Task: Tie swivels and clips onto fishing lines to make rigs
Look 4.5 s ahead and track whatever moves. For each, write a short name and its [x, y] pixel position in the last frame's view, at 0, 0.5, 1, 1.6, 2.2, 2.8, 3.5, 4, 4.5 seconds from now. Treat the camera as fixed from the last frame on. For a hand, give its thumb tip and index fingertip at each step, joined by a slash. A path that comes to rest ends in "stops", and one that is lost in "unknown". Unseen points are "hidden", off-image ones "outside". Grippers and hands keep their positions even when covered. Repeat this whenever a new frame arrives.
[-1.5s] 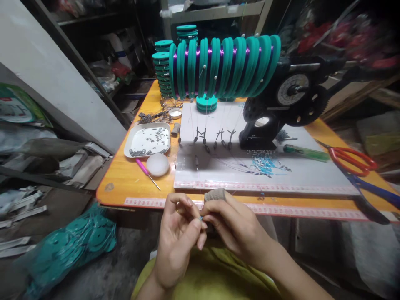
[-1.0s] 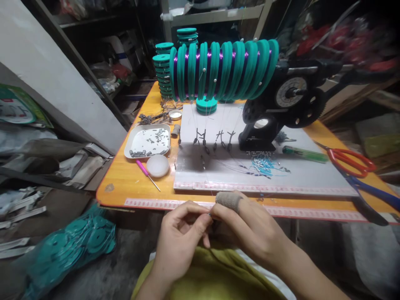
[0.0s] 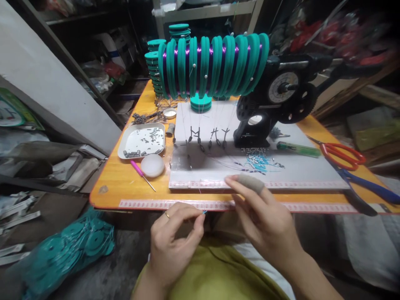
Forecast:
fishing line rig with small swivel: [205, 212] [212, 206] [219, 205] [221, 205] [208, 203] [225, 220] [222, 215] [236, 220] [229, 219]
left hand: [198, 216]/[203, 218] [205, 207]/[208, 209] [214, 205]/[214, 207] [215, 209]/[215, 208] [205, 204]/[207, 214] [229, 222]/[225, 226] [214, 216]/[217, 227] [225, 222]/[231, 231] [229, 222]/[226, 234]
right hand: [239, 199]/[227, 181] [235, 223]/[225, 204] [233, 226]/[225, 205] [265, 225]/[260, 203] [285, 229]/[277, 227] [283, 245]/[273, 233] [231, 209]/[217, 212] [243, 195]/[225, 191] [233, 227]/[231, 229]

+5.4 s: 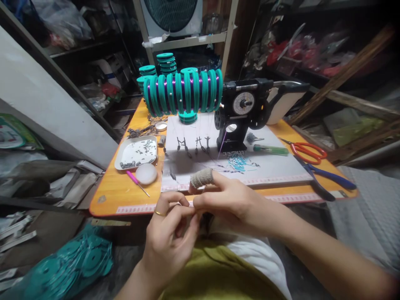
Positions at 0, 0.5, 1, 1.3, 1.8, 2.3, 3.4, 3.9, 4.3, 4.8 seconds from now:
fishing line rig with small swivel: [197, 211] [215, 211] [224, 219] [232, 222] [237, 223] [218, 215] [214, 218] [222, 211] [218, 222] [220, 218]
left hand: [191, 213]/[198, 219] [207, 218]/[214, 224] [225, 222]/[222, 232] [236, 221]/[240, 231] [242, 221]/[238, 236] [212, 223]/[225, 230] [215, 216]/[209, 229] [216, 224]/[226, 227] [217, 217]/[213, 229] [215, 221]/[217, 230]
right hand: [206, 209]/[190, 215] [204, 194]/[197, 200] [222, 226]/[224, 229] [252, 231]/[236, 222] [258, 233]/[241, 228] [228, 225]/[211, 224] [216, 226]/[217, 228] [214, 195]/[209, 196] [222, 234]/[222, 229] [222, 203]/[212, 204]

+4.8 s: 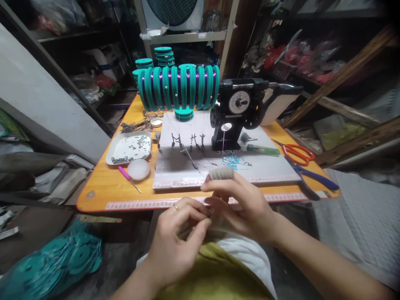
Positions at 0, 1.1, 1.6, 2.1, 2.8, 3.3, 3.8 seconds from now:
right hand: [213, 200]/[204, 201] [215, 212]/[206, 214] [209, 208]/[206, 213] [212, 224]/[213, 228] [215, 207]/[203, 204] [212, 215]/[211, 220] [217, 209]/[212, 205]

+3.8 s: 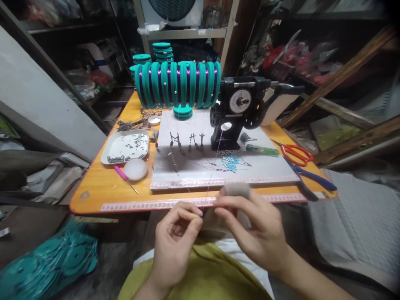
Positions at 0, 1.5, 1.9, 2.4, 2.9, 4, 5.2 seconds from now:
fishing line rig with small swivel: [203, 212] [214, 222] [214, 220] [199, 218] [198, 215] [198, 211] [202, 213]
left hand: [199, 217]/[199, 227] [218, 221]/[210, 232] [218, 220]/[217, 229] [192, 224]/[204, 230] [188, 220]/[197, 223] [200, 209]/[192, 220] [198, 197]/[204, 201]
right hand: [216, 210]/[211, 207] [227, 228]/[226, 233] [232, 236]/[232, 241] [210, 222]/[199, 225] [201, 201]/[190, 201] [206, 208]/[203, 214] [210, 211]/[202, 210]

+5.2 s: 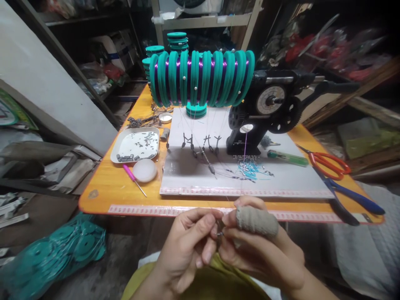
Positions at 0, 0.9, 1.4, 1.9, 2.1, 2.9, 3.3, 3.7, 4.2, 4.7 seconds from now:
fishing line rig with small swivel: [219, 232] [216, 219] [216, 218] [211, 218] [209, 219] [217, 232] [217, 243] [190, 265] [188, 250] [190, 249]
pink-handled needle tool: [134, 179] [134, 179] [134, 179] [134, 179] [134, 179] [134, 179] [134, 179] [134, 179] [134, 179] [133, 189]
left hand: [216, 214]/[221, 218] [213, 220]/[222, 219] [212, 217]/[216, 213] [188, 224]/[197, 219] [193, 223]/[206, 218] [206, 235]/[219, 236] [214, 237]/[213, 243] [185, 242]/[186, 250] [144, 214]/[142, 193] [157, 215]/[146, 186]
right hand: [226, 228]/[219, 230] [224, 220]/[222, 222] [217, 217]/[209, 216] [220, 216]/[216, 219] [218, 220]/[213, 222] [225, 230]/[220, 233] [228, 234]/[224, 246] [204, 257]/[197, 274] [202, 244]/[194, 253] [203, 242]/[195, 252]

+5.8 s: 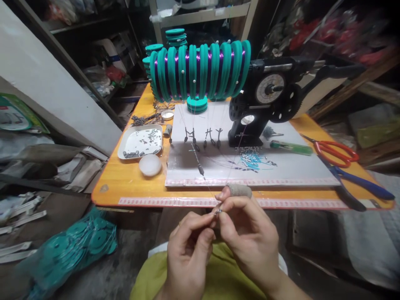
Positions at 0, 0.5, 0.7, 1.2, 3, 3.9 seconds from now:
fishing line rig with small swivel: [218, 211] [218, 213] [217, 214] [217, 213] [181, 234] [197, 223]
pink-handled needle tool: hidden hidden hidden hidden [193, 259] [183, 234]
pliers with blue and black handles: [347, 180] [347, 180] [347, 180] [347, 180] [395, 196] [221, 241]
left hand: [209, 230]/[215, 219] [209, 228]/[216, 220] [208, 228]/[215, 219] [207, 230]/[213, 221] [191, 237]/[176, 228] [186, 222]/[193, 229]
right hand: [219, 212]/[221, 216] [219, 214]/[221, 216] [218, 215]/[220, 217] [217, 213]/[218, 217] [368, 210]/[385, 183] [213, 256]/[205, 243]

